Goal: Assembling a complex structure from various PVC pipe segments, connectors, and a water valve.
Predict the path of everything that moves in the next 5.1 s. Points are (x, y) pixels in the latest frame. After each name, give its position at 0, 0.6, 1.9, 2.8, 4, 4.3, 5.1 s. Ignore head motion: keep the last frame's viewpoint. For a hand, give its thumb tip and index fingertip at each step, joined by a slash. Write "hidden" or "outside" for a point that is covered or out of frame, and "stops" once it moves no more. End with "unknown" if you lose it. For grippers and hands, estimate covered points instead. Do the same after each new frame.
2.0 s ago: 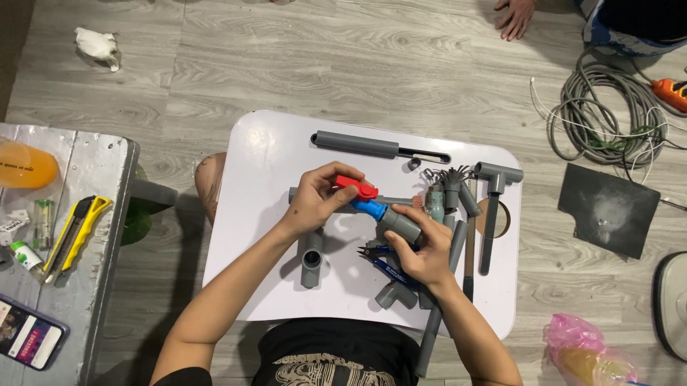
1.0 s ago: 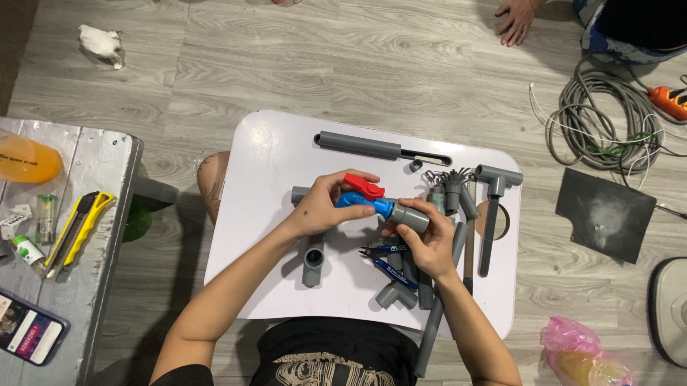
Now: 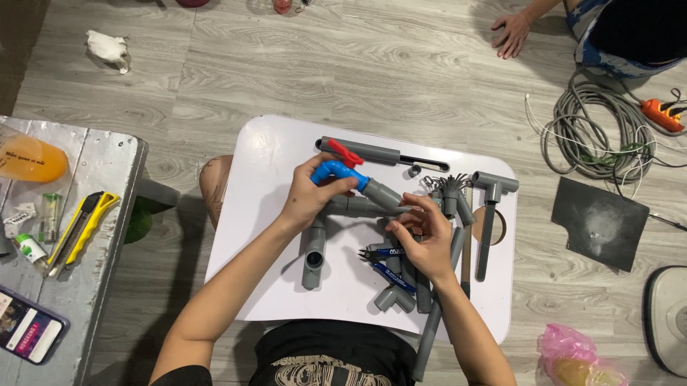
blue tap with red handle and grey coupling: (354, 179) (397, 201) (362, 235) stops
medium grey PVC pipe: (362, 151) (362, 151) (343, 122) (272, 109) (301, 119) (302, 125) (282, 120)
grey PVC assembly with two tee joints: (318, 223) (318, 223) (318, 223) (318, 223) (318, 223) (304, 227) (361, 188)
left hand: (356, 183)/(344, 159) (322, 146)/(331, 158) (300, 130)/(300, 118) (304, 137)/(302, 120) (295, 123)/(321, 125) (294, 127)/(326, 127) (296, 131)/(274, 100)
right hand: (394, 220)/(405, 192) (432, 211)/(431, 194) (396, 211)/(397, 213) (399, 211)/(399, 215) (365, 212)/(360, 196) (351, 222)/(346, 196) (406, 185)/(408, 161)

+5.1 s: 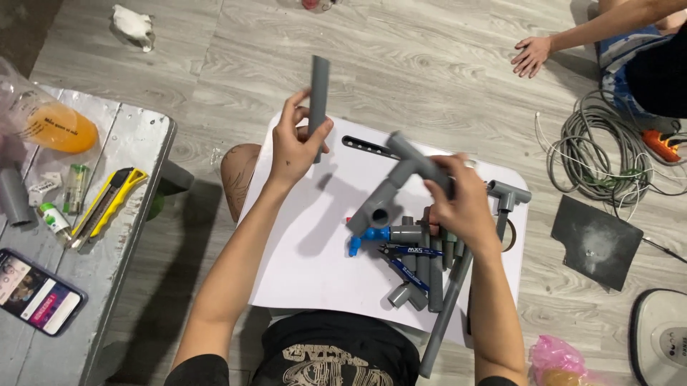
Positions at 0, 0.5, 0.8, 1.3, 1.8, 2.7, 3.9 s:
medium grey PVC pipe: (318, 107) (359, 165) (365, 163) (354, 167) (328, 179) (320, 182) (481, 299)
grey PVC assembly with two tee joints: (401, 176) (479, 179) (483, 181) (472, 184) (448, 185) (441, 166) (577, 213)
left hand: (329, 120)/(310, 88) (367, 174)/(372, 153) (372, 172)/(380, 149) (370, 175)/(375, 156) (378, 195)/(372, 174) (374, 186)/(362, 170) (449, 239)/(464, 233)
right hand: (426, 183)/(431, 160) (489, 204)/(488, 189) (489, 207)/(484, 202) (487, 206)/(478, 201) (464, 204)/(453, 195) (471, 214)/(466, 176) (596, 215)/(550, 215)

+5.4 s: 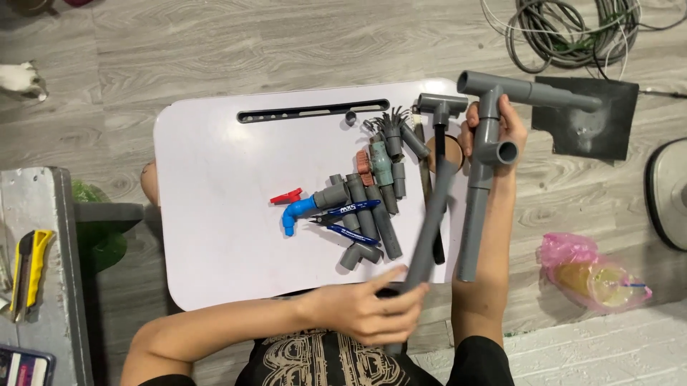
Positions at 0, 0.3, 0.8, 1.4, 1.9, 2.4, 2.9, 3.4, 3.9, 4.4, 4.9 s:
medium grey PVC pipe: (472, 234) (472, 237) (470, 237) (466, 236) (464, 238) (462, 245) (461, 260) (430, 283) (428, 289) (415, 290) (398, 294)
grey PVC assembly with two tee joints: (489, 110) (484, 113) (483, 116) (475, 116) (464, 117) (457, 123) (441, 135) (393, 165) (385, 177) (387, 172) (375, 178)
long grey PVC pipe: (423, 255) (290, 129) (271, 122) (306, 116) (300, 121) stops
short grey PVC pipe: (362, 207) (362, 207) (362, 207) (362, 207) (362, 207) (365, 211) (335, 180) (275, 169) (285, 181) (298, 158) (301, 179)
left hand: (410, 313)/(415, 312) (284, 191)/(283, 190) (235, 131)/(219, 115) (262, 129)/(260, 110) (362, 204)/(363, 188) (363, 191)/(351, 190) (323, 159)/(317, 157) (267, 150)/(265, 161) (262, 161)/(250, 149) (276, 153)/(299, 148) (314, 183)/(302, 162)
right hand: (507, 98)/(483, 103) (509, 98)/(478, 121) (507, 99)/(480, 121) (498, 98)/(473, 120) (486, 96)/(458, 121) (476, 100)/(456, 125) (462, 109)/(436, 146) (404, 143)/(391, 168) (393, 161)/(376, 164) (397, 155)/(377, 156) (381, 159)/(361, 166)

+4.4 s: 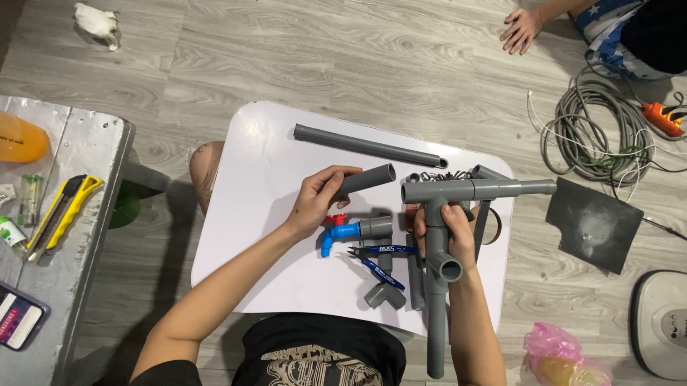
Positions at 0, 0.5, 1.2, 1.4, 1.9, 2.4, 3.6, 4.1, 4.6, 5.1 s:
medium grey PVC pipe: (436, 337) (426, 337) (413, 342) (411, 345) (415, 344) (398, 351) (414, 338) (439, 294) (442, 299) (447, 298)
grey PVC assembly with two tee joints: (435, 218) (427, 221) (414, 226) (413, 226) (416, 226) (402, 235) (427, 212) (515, 195) (498, 193) (503, 192)
short grey PVC pipe: (362, 181) (359, 201) (352, 201) (352, 201) (351, 201) (337, 205) (363, 178) (474, 139) (454, 143) (457, 142)
left hand: (342, 170)/(361, 172) (366, 208)/(363, 185) (361, 198)/(355, 190) (361, 198)/(354, 192) (368, 204)/(368, 188) (389, 223)/(391, 185) (402, 193)/(395, 169) (360, 215)/(367, 218) (350, 192)/(353, 195) (364, 247)/(368, 219)
right hand: (450, 205)/(427, 201) (441, 205)/(415, 206) (425, 215)/(407, 206) (424, 215)/(406, 208) (427, 213)/(408, 214) (415, 222)/(394, 233) (438, 213)/(418, 209) (536, 203)/(501, 207) (508, 204)/(496, 202) (517, 204)/(493, 202)

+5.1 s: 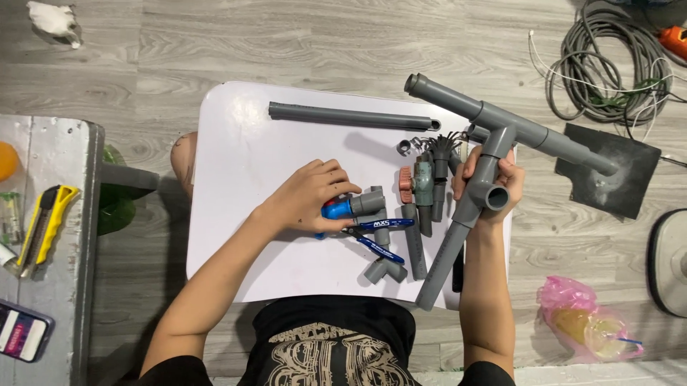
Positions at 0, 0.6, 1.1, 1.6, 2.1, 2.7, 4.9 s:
blue tap with red handle and grey coupling: (343, 208) (317, 176) stops
grey PVC assembly with two tee joints: (496, 148) (511, 146) (517, 143) (513, 146) (513, 147) (506, 148) hidden
short grey PVC pipe: (443, 98) (460, 91) (465, 89) (463, 93) (462, 94) (453, 98) hidden
blue-handled cutting pliers: (370, 234) (370, 234) (372, 233) (322, 155) (281, 144) (285, 151) (289, 150)
left hand: (353, 222)/(354, 193) (334, 188)/(334, 160) (377, 245)/(383, 223) (329, 168)/(328, 143) (287, 157)/(286, 134) (288, 164)/(292, 139) (258, 294)/(231, 278)
right hand: (512, 160)/(486, 160) (529, 156)/(493, 159) (533, 154)/(501, 163) (525, 158)/(514, 139) (522, 160)/(515, 130) (516, 158)/(506, 132) unknown

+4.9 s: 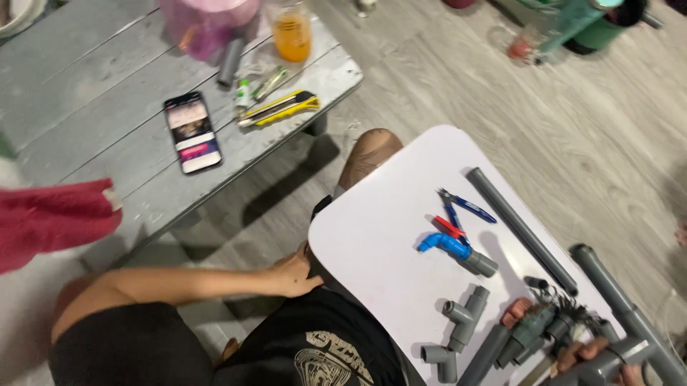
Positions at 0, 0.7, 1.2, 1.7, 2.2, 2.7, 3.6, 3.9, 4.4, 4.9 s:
medium grey PVC pipe: hidden outside outside outside outside outside (423, 363) (409, 333) (421, 335) (401, 344)
grey PVC assembly with two tee joints: hidden (581, 328) (556, 318) (540, 311) (521, 297) (519, 298) (492, 272) (479, 255) (487, 256) (487, 272)
short grey PVC pipe: hidden (552, 260) (525, 252) (505, 248) (485, 239) (483, 237) (466, 215) (458, 198) (467, 203) (470, 216)
left hand: (320, 280)/(308, 249) (319, 287)/(315, 287) outside outside outside outside outside (408, 377)/outside (421, 329)/(456, 324) outside

